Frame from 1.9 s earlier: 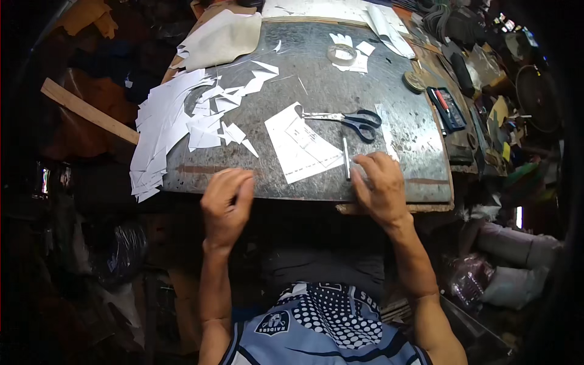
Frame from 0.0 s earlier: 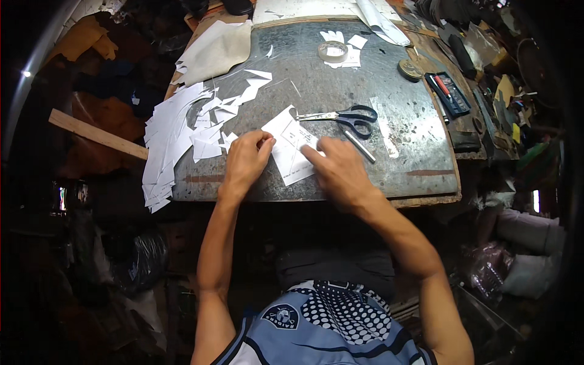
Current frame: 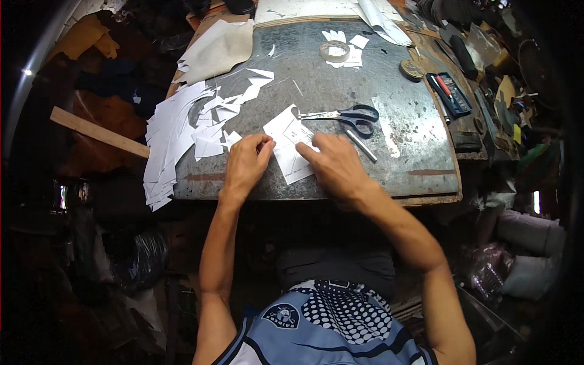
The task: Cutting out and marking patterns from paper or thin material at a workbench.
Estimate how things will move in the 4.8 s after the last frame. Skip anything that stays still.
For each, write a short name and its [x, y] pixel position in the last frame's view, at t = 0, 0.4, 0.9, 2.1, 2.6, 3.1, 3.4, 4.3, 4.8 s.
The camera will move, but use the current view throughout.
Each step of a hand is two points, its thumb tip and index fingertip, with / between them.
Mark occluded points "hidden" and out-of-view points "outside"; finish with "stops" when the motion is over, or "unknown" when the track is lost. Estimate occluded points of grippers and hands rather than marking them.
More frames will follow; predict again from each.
white paper pattern piece with markings: [292, 148] [297, 151] [297, 151] [292, 144] [286, 142] [282, 141] [254, 170] [329, 246] [326, 249]
left hand: [270, 143]/[265, 141] [260, 162]/[256, 157] [289, 180]/[280, 155] [293, 178]/[279, 151] [291, 174]/[277, 151] [255, 164]/[269, 147] [239, 172]/[245, 159] [316, 251]/[319, 251] [316, 260]/[309, 236]
right hand: [313, 159]/[307, 148] [301, 131]/[296, 126] [362, 144]/[355, 142] [341, 116]/[334, 120] [339, 115]/[333, 119] [341, 117]/[333, 118] [306, 128]/[307, 95] [349, 256]/[367, 217] [344, 253]/[341, 237]

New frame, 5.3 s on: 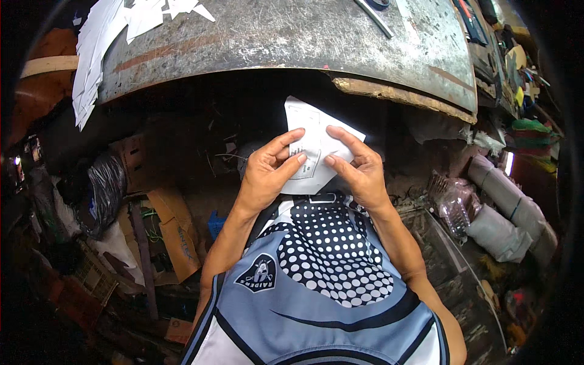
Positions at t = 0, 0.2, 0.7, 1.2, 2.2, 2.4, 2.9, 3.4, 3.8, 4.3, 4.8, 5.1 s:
white paper pattern piece with markings: [315, 148] [315, 152] [312, 159] [311, 162] [309, 163] [309, 161] [308, 162] [306, 163] [305, 164] [313, 164] stops
left hand: [303, 161]/[302, 133] [303, 160]/[303, 134] [299, 159]/[298, 138] [295, 158]/[296, 144] [293, 158]/[295, 148] [292, 158]/[295, 150] [290, 158]/[293, 150] [292, 160]/[293, 153] [292, 159]/[294, 154] [287, 158]/[289, 151] [289, 157]/[288, 147] [299, 161]/[302, 145]
right hand: [329, 159]/[325, 135] [330, 161]/[326, 140] [331, 160]/[325, 146] [329, 160]/[323, 147] [327, 160]/[320, 148] [327, 160]/[320, 148] [323, 160]/[319, 147] [316, 165]/[317, 148] [317, 164]/[317, 152] [332, 149]/[350, 122] [314, 153]/[309, 149] [312, 157]/[308, 155]

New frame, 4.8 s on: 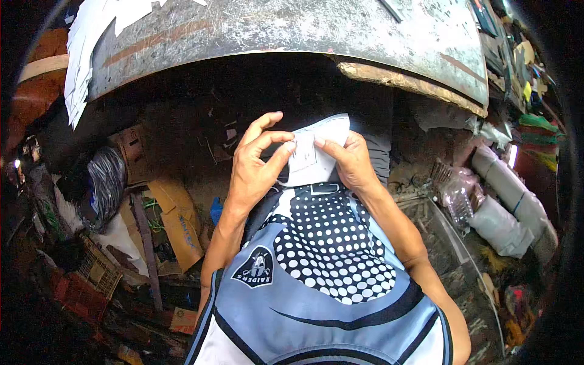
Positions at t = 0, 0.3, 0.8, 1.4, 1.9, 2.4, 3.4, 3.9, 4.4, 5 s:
left hand: [290, 147]/[289, 136] [301, 151]/[304, 134] [302, 147]/[305, 137] [303, 145]/[304, 135] [304, 145]/[304, 137] [303, 147]/[304, 139] [297, 153]/[296, 136] [295, 149]/[296, 140] [300, 149]/[300, 139] [302, 146]/[302, 140]

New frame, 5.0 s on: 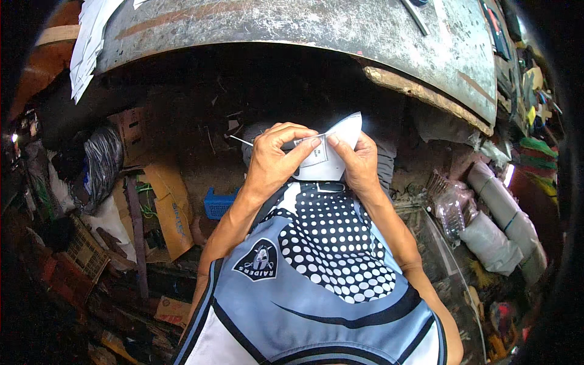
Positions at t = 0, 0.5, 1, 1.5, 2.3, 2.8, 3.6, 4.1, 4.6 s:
white paper pattern piece with markings: [326, 149] [326, 149] [327, 149] [327, 149] [325, 150] [330, 137] [333, 130] [329, 143] [327, 143]

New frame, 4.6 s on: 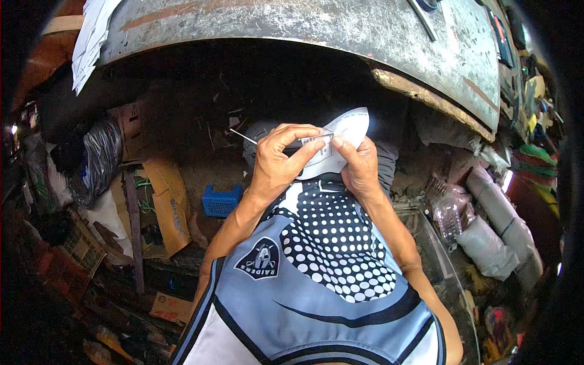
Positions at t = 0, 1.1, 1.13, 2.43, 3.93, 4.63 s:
white paper pattern piece with markings: [331, 143] [337, 133] [338, 131] [335, 132] [335, 126] [331, 141]
left hand: [317, 146]/[318, 135] [313, 146]/[316, 131] [313, 146]/[316, 131] [307, 143]/[311, 132] [311, 150]/[311, 128] [305, 143]/[309, 137]
right hand: [335, 141]/[331, 135] [338, 142]/[333, 131] [337, 143]/[333, 130] [338, 140]/[333, 128] [338, 145]/[332, 130] [341, 153]/[351, 130]

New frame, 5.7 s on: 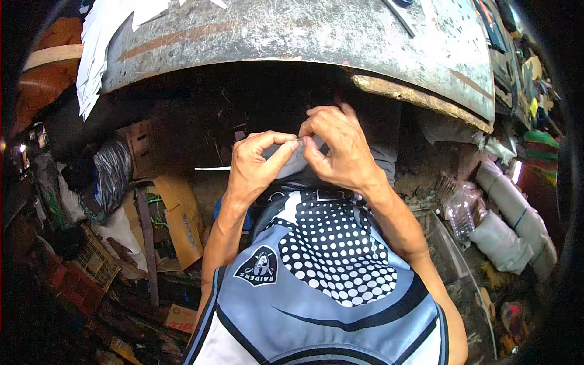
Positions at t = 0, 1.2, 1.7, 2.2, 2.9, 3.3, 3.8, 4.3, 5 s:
white paper pattern piece with markings: [299, 157] [301, 150] [310, 152] [303, 162] [298, 132] [300, 132] [300, 146] [293, 144] [298, 147]
left hand: [292, 146]/[292, 139] [292, 147]/[293, 137] [260, 139]/[261, 136] [288, 151]/[290, 142] [275, 147]/[281, 142] [272, 151]/[279, 146] [279, 143]/[279, 125] [281, 141]/[285, 138] [278, 138]/[287, 140]
right hand: [309, 143]/[309, 135] [313, 146]/[312, 139] [328, 153]/[328, 147] [322, 147]/[321, 147] [322, 153]/[317, 146] [324, 151]/[323, 142] [322, 144]/[320, 136] [319, 142]/[317, 139] [318, 134]/[309, 136]

